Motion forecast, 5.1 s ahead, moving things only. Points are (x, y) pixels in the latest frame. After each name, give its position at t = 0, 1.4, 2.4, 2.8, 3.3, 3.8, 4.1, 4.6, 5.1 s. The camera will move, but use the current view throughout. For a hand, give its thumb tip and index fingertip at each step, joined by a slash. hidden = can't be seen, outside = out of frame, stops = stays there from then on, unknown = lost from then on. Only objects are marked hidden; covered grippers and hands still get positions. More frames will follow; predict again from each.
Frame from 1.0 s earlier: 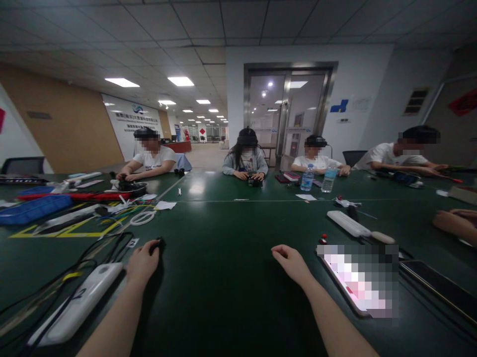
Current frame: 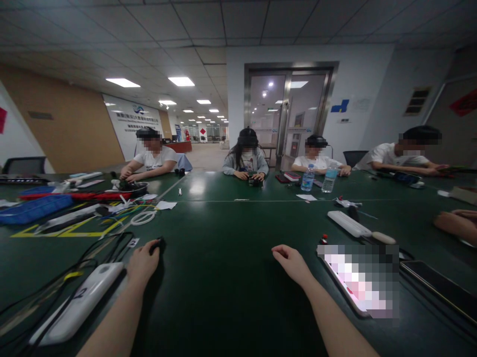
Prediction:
small black device: (157, 244) (156, 244) (158, 244) (156, 244) (156, 244) (153, 246) (153, 246) (180, 245) (240, 271)
left hand: (156, 246)/(156, 243) (156, 246)/(152, 241) (157, 247)/(156, 243) (157, 247)/(149, 244) (157, 245)/(150, 244) (155, 247)/(145, 248) (155, 247)/(145, 249) (182, 248)/(175, 245) (236, 280)/(240, 262)
right hand: (274, 253)/(271, 251) (274, 254)/(270, 251) (275, 254)/(271, 251) (274, 253)/(270, 251) (275, 254)/(270, 251) (274, 254)/(270, 251) (274, 253)/(270, 252) (273, 254)/(270, 251) (258, 266)/(255, 258)

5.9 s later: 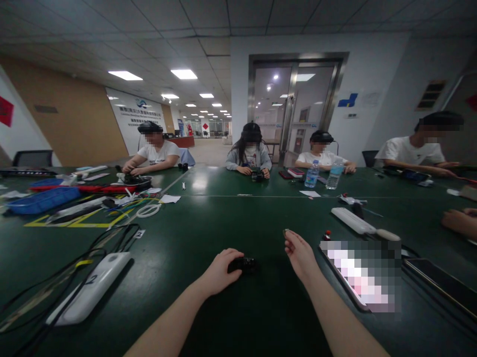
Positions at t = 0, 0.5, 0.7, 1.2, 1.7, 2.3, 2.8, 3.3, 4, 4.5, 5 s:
small black device: (242, 264) (243, 264) (243, 263) (243, 264) (242, 264) (244, 265) (243, 267) (246, 265) (167, 237) (165, 237) (160, 240)
tiny dark plug-in piece: (285, 232) (284, 233) (284, 233) (286, 235) (258, 249) hidden hidden hidden hidden hidden hidden
left hand: (239, 272)/(245, 257) (240, 271)/(245, 255) (240, 272)/(246, 255) (239, 272)/(245, 255) (239, 273)/(244, 255) (239, 273)/(244, 254) (240, 273)/(248, 265) (239, 275)/(251, 270) (166, 237)/(165, 234) (166, 237)/(165, 235) (161, 239)/(160, 237)
right hand: (286, 232)/(285, 231) (285, 232)/(285, 232) (286, 233)/(285, 232) (287, 233)/(288, 234) (260, 254)/(257, 247) (251, 273)/(245, 266) (249, 274)/(244, 267) (248, 275)/(243, 268) (272, 247)/(269, 245) stops

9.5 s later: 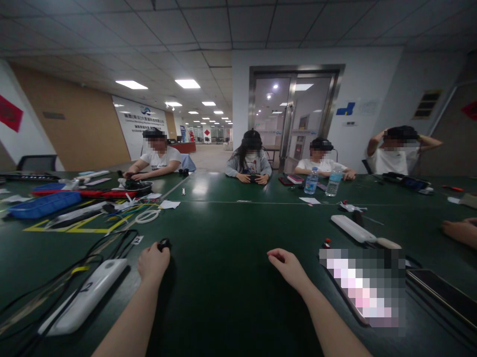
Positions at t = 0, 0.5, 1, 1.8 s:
small black device: (164, 244) (162, 245) (160, 246) (246, 275)
left hand: (165, 248)/(158, 244) (165, 248)/(156, 245) (163, 248)/(154, 246) (245, 286)/(251, 272)
right hand: (270, 258)/(266, 255) (270, 258)/(266, 255) (271, 258)/(266, 255) (258, 270)/(255, 268)

